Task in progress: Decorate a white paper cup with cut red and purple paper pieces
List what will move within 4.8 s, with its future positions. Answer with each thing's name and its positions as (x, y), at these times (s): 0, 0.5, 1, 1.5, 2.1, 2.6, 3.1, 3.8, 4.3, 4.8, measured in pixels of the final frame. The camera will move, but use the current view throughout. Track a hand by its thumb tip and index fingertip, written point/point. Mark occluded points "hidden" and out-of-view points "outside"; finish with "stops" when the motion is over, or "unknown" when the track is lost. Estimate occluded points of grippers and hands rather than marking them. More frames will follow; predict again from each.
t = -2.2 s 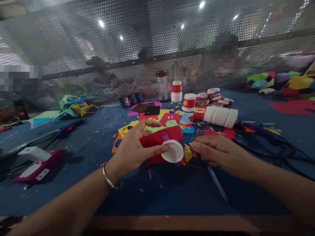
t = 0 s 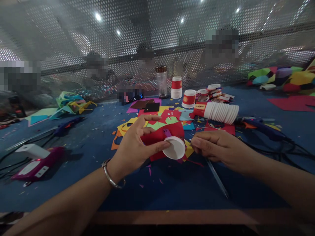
red paper sheet: (161, 138) (161, 136) (165, 137) (165, 139) (167, 133) (166, 131) (166, 128) stops
left hand: (175, 142)/(162, 123) (173, 141)/(159, 118) (174, 145)/(161, 116) (173, 151)/(163, 125) (169, 144)/(159, 119) (169, 142)/(158, 119) (168, 137)/(155, 117) (170, 140)/(158, 117) stops
right hand: (188, 141)/(202, 155) (187, 142)/(199, 155) (187, 141)/(195, 156) (188, 140)/(199, 155) (188, 141)/(197, 153) (190, 137)/(199, 153) (190, 137)/(202, 150) (189, 138)/(206, 149) (192, 135)/(205, 150) (193, 134)/(205, 148)

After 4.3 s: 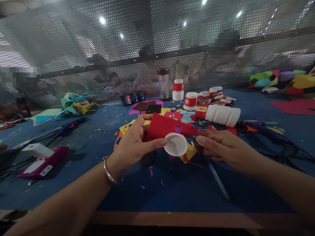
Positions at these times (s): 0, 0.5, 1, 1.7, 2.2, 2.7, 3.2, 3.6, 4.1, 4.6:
white paper cup base with purple cutouts: (176, 144) (176, 144) (178, 148) (177, 149) (177, 151) (176, 152) (177, 146) (178, 141) stops
red paper sheet: (170, 130) (170, 130) (170, 132) (170, 132) (171, 134) (171, 134) (172, 129) (174, 125) stops
small metal scissors: (194, 140) (195, 139) (194, 142) (194, 143) (194, 146) (193, 146) (194, 142) (196, 139) stops
left hand: (171, 140)/(159, 118) (171, 141)/(159, 119) (174, 146)/(161, 121) (173, 145)/(161, 121) (173, 145)/(161, 123) (173, 145)/(162, 123) (173, 151)/(162, 125) (175, 146)/(160, 118) (174, 145)/(160, 114) (175, 144)/(161, 113)
right hand: (194, 138)/(207, 152) (194, 137)/(206, 150) (193, 140)/(205, 154) (193, 141)/(206, 155) (192, 142)/(207, 156) (191, 144)/(209, 157) (193, 140)/(209, 152) (195, 137)/(198, 151) (195, 137)/(200, 151) (195, 136)/(204, 152)

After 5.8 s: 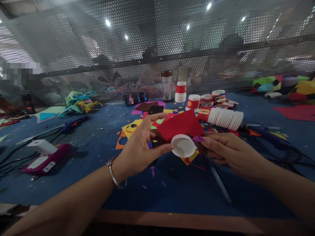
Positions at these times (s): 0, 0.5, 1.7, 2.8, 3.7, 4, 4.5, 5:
red paper sheet: (181, 127) (182, 127) (185, 131) (185, 133) (190, 132) stops
left hand: (178, 146)/(167, 117) (177, 146)/(166, 116) (177, 146)/(168, 118) (178, 151)/(171, 128) (177, 151)/(166, 125) (175, 147)/(159, 119) (177, 149)/(163, 119) (176, 147)/(161, 117)
right hand: (199, 139)/(204, 155) (200, 139)/(203, 156) (197, 143)/(207, 157) (195, 144)/(201, 158) (198, 142)/(213, 155) (200, 141)/(211, 155) (198, 141)/(211, 155) (199, 140)/(208, 156)

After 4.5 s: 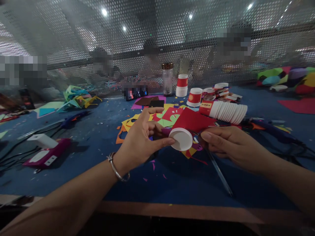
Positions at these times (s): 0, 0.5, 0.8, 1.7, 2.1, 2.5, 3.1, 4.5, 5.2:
red paper sheet: (193, 123) (193, 123) (191, 123) (193, 125) (192, 127) (192, 129) (191, 131) (189, 138) (184, 145)
right hand: (201, 134)/(213, 149) (201, 133)/(210, 150) (200, 132)/(204, 149) (198, 133)/(211, 149) (199, 134)/(213, 148) (197, 137)/(207, 153) (195, 139)/(205, 153) (199, 136)/(208, 152) (199, 135)/(211, 152)

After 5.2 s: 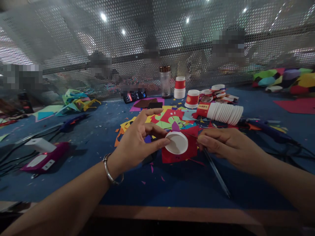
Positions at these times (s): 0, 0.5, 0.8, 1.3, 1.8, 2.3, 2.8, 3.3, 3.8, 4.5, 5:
white paper cup base with purple cutouts: (176, 143) (176, 143) (177, 145) (176, 146) (175, 143) (174, 142) (178, 147) (179, 148) stops
red paper sheet: (182, 147) (179, 147) (177, 149) (177, 149) (180, 147) (179, 147) (181, 150) (182, 153) (182, 157) (188, 155) (188, 153)
left hand: (172, 141)/(160, 113) (172, 142)/(163, 113) (171, 143)/(169, 116) (170, 142)/(173, 132) (168, 140)/(172, 130) (167, 140)/(171, 131) (170, 144)/(176, 137) (172, 145)/(178, 137) (172, 145)/(176, 136) (173, 142)/(172, 136) (173, 144)/(175, 137)
right hand: (195, 137)/(208, 153) (195, 138)/(208, 154) (194, 140)/(204, 155) (193, 141)/(203, 156) (197, 139)/(203, 155) (196, 140)/(202, 156) (191, 143)/(206, 156) (190, 144)/(205, 157) (191, 144)/(206, 157) (196, 140)/(209, 154) (196, 139)/(210, 154)

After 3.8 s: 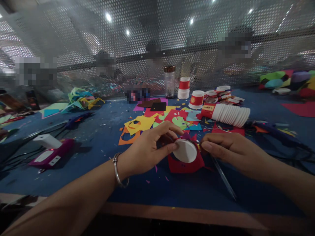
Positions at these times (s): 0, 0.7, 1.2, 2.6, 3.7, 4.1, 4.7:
white paper cup base with purple cutouts: (185, 150) (185, 149) (186, 149) (186, 153) (182, 148) (161, 122) (172, 131)
red paper sheet: (187, 157) (193, 156) (193, 154) (199, 150) (187, 158) stops
small metal scissors: (200, 145) (201, 141) (203, 142) (200, 146) (201, 141) (201, 135) (207, 136)
left hand: (178, 146)/(182, 136) (179, 143)/(178, 136) (179, 144)/(181, 138) (177, 149)/(188, 148) (177, 142)/(172, 117) (162, 125)/(157, 115) (174, 136)/(168, 124)
right hand: (197, 145)/(212, 159) (204, 140)/(215, 156) (203, 140)/(216, 155) (202, 149)/(203, 158) (202, 138)/(206, 151) (196, 137)/(202, 145) (202, 132)/(212, 140)

